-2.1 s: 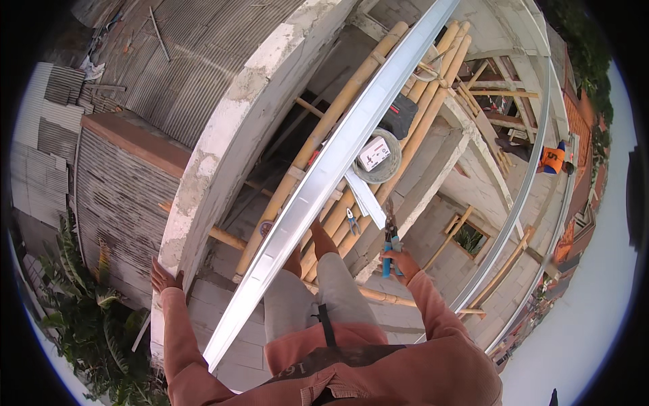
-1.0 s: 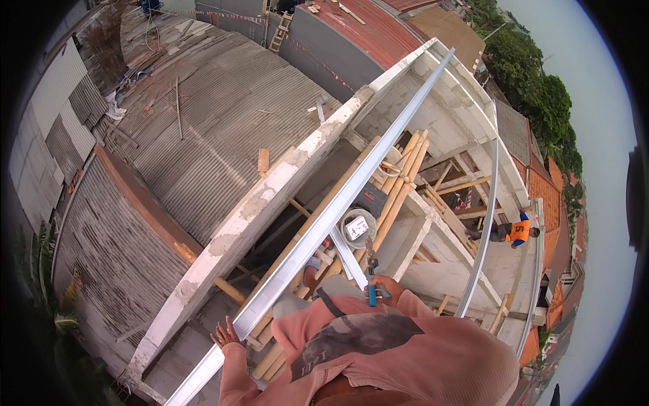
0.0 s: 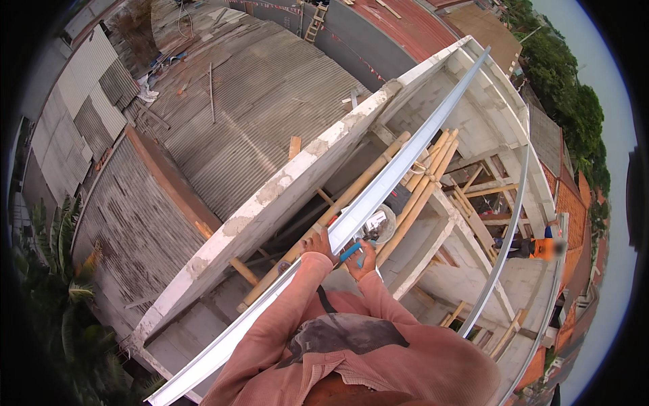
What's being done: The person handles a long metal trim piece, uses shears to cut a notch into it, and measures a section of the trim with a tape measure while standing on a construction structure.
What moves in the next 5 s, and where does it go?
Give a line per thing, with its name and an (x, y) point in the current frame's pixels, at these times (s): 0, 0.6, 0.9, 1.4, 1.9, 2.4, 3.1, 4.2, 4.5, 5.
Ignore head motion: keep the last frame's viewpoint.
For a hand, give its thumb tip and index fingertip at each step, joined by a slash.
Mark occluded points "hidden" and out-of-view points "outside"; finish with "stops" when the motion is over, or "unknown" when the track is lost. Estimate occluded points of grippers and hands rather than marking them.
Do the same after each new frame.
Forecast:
long silver metal channel: (360, 211) (361, 217) (330, 249) (310, 254) (320, 227) (333, 214) (349, 235) stops
blue-handled metal shears: (351, 250) (356, 246) (370, 225) (396, 184) (395, 182) (377, 250) (374, 278) (369, 266) stops
left hand: (340, 257)/(322, 231) (343, 267)/(314, 233) (225, 322)/(182, 292) (222, 371)/(184, 333) (208, 351)/(192, 327) (262, 304)/(248, 281) (304, 288)/(287, 283) (313, 286)/(305, 291) stops
right hand: (363, 241)/(356, 238) (358, 233)/(359, 229) (374, 212)/(372, 210) (398, 171)/(396, 169) (395, 168)/(393, 170) (375, 251)/(374, 251) (373, 289)/(375, 288) (379, 286)/(375, 265) (376, 284)/(375, 262) (372, 285)/(379, 273)

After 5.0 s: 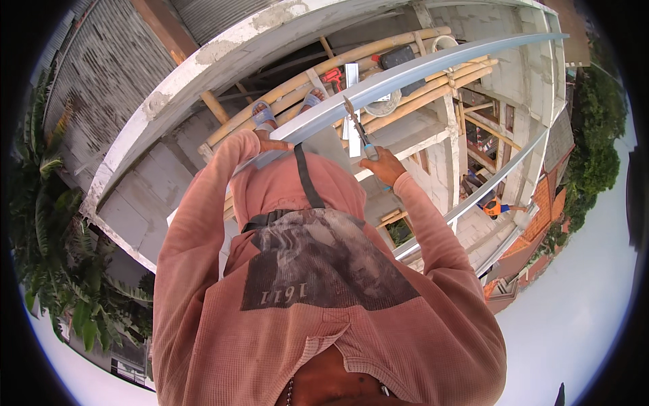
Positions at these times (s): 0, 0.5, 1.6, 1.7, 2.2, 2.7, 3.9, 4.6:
long silver metal channel: (355, 98) (360, 97) (366, 98) (367, 99) (367, 100) (371, 101) (357, 94) (357, 94)
blue-handled metal shears: (363, 136) (369, 138) (380, 139) (380, 142) (383, 141) (391, 141) (368, 130) (364, 130)
left hand: (296, 149)/(275, 144) (293, 151)/(275, 139) (298, 159)/(294, 143) (299, 159)/(295, 143) (301, 160)/(301, 140) (305, 159)/(306, 143) (374, 134)/(371, 152) (374, 140)/(385, 155)
right hand: (362, 165)/(371, 152) (370, 169)/(379, 161) (369, 159)/(387, 152) (371, 160)/(383, 158) (383, 165)/(386, 166) (385, 160)/(395, 169) (367, 152)/(383, 158) (358, 145)/(372, 154)

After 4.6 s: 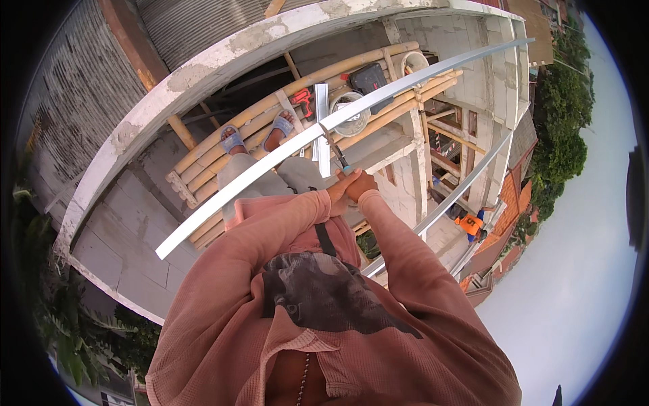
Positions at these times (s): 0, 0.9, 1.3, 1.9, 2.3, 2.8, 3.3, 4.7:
long silver metal channel: (333, 120) (333, 120) (303, 114) (307, 118) (317, 120) stops
blue-handled metal shears: (341, 158) (317, 144) (319, 146) (323, 163) (338, 174) (334, 167) stops
left hand: (353, 170)/(363, 182) (330, 146)/(340, 156) (262, 145)/(247, 138) (261, 166)/(258, 154) (264, 171)/(258, 164) (266, 174)/(266, 160) (271, 174)/(264, 156) (253, 160)/(252, 161)
right hand: (336, 175)/(349, 181) (315, 156)/(330, 160) (318, 160)/(333, 164) (323, 184)/(325, 189) (336, 193)/(340, 197) (332, 181)/(338, 183) (331, 179)/(337, 182) (332, 189)/(342, 181)

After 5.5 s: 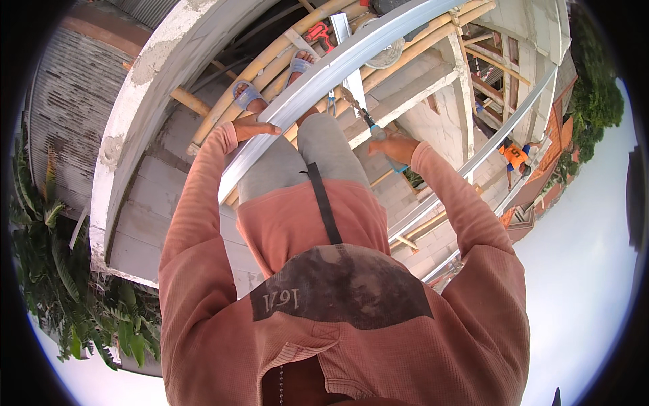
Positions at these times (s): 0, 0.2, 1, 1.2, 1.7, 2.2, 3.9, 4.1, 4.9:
long silver metal channel: (340, 63) (341, 63) (345, 68) (346, 68) (345, 70) (342, 70) (346, 77) (348, 78) (352, 79)
blue-handled metal shears: (370, 124) (370, 123) (369, 112) (371, 115) (371, 118) (370, 117) (380, 117) (381, 117) (386, 116)
left hand: (279, 132)/(271, 124) (285, 134)/(276, 118) (289, 142)/(276, 117) (287, 144)/(276, 118) (287, 144)/(277, 115) (285, 141)/(280, 120) (293, 147)/(288, 125) (295, 145)/(288, 123) (298, 150)/(292, 122)
right hand: (371, 158)/(370, 150) (371, 149)/(376, 150) (358, 129)/(373, 127) (361, 134)/(385, 131) (369, 139)/(379, 132) (375, 145)/(375, 139) (384, 140)/(395, 132) (381, 141)/(393, 131) (391, 142)/(401, 132)

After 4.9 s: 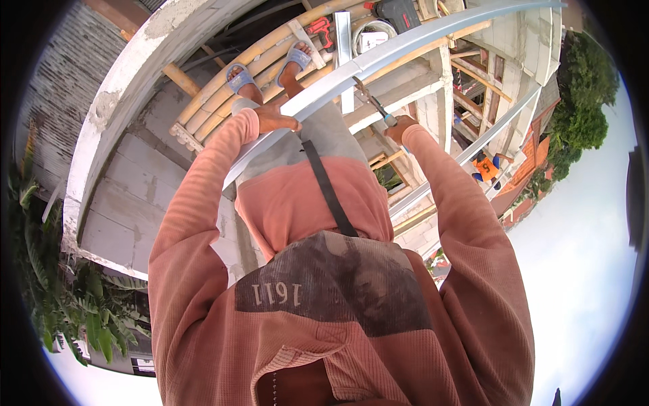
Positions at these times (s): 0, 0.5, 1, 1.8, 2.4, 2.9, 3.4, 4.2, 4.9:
long silver metal channel: (360, 69) (359, 72) (352, 74) (341, 66) (330, 49) (313, 54) (320, 55) (399, 37) (247, 86)
blue-handled metal shears: (381, 110) (379, 115) (365, 114) (382, 133) (329, 92) (333, 81) hidden hidden hidden
left hand: (301, 129)/(293, 104) (301, 132)/(296, 102) (289, 137)/(284, 111) (273, 91)/(285, 112) (262, 105)/(260, 102) (236, 91)/(244, 107) (253, 117)/(245, 94) (236, 143)/(219, 118) (141, 177)/(154, 166)
right hand: (384, 134)/(393, 127) (377, 128)/(389, 128) (361, 125)/(370, 121) (377, 149)/(374, 146) (320, 107)/(337, 96) (310, 74)/(328, 65) (380, 46)/(368, 50) (381, 41)/(369, 32) (285, 56)/(272, 45)

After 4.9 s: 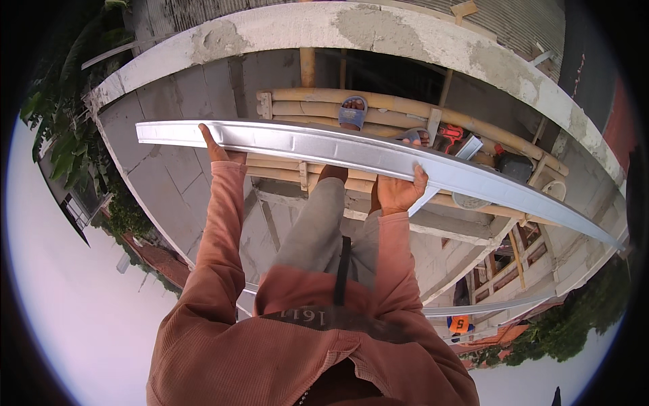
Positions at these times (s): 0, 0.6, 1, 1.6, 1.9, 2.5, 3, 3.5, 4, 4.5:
long silver metal channel: (365, 154) (297, 159) (300, 161) (308, 130) (313, 146) (497, 186) (400, 228) (397, 204) (406, 231) (393, 234)
left hand: (199, 126)/(219, 121) (159, 151)/(178, 135) (149, 132)/(163, 152) (143, 157)/(158, 135) (125, 169)/(137, 139) (318, 165)/(313, 128) (82, 214)/(85, 184) (197, 184)/(164, 140) (84, 204)/(75, 150) (98, 206)/(97, 178)
right hand: (420, 168)/(418, 141) (463, 223)/(480, 179) (424, 199)/(426, 156) (419, 164)/(421, 130) (420, 180)/(421, 141) (397, 174)/(401, 137) (418, 249)/(424, 207) (400, 210)/(402, 171) (406, 230)/(410, 187) (415, 241)/(417, 205)

